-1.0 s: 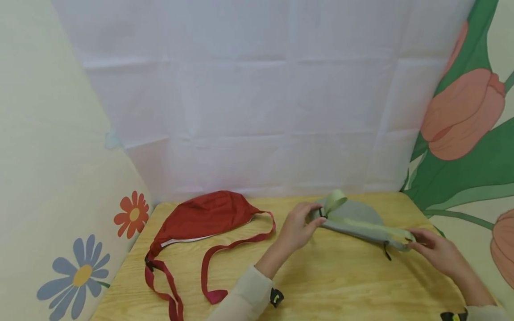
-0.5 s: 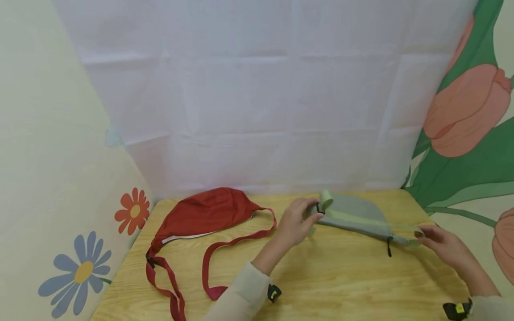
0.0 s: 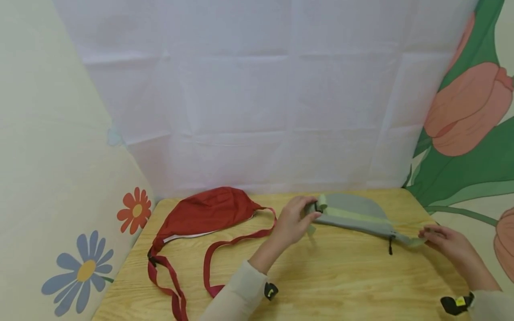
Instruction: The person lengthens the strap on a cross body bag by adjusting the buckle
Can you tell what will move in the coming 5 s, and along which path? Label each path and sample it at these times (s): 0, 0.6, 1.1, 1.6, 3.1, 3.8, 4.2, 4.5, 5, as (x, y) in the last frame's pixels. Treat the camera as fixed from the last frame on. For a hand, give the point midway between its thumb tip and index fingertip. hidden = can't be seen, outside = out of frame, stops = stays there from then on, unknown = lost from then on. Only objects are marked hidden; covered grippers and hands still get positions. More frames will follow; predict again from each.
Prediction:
left hand: (301, 206) (294, 206) (289, 205) (296, 210) (305, 237) (302, 241) (300, 241) (299, 243) (294, 244)

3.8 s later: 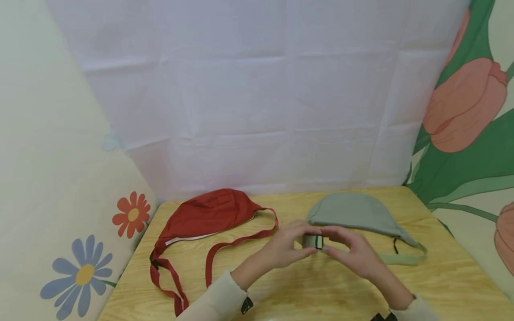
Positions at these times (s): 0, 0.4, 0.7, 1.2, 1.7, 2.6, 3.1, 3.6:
left hand: (301, 240) (299, 240) (298, 242) (294, 244) (292, 222) (298, 220) stops
right hand: (304, 235) (301, 238) (301, 242) (300, 259) (297, 264) (294, 299) (291, 310) (289, 312)

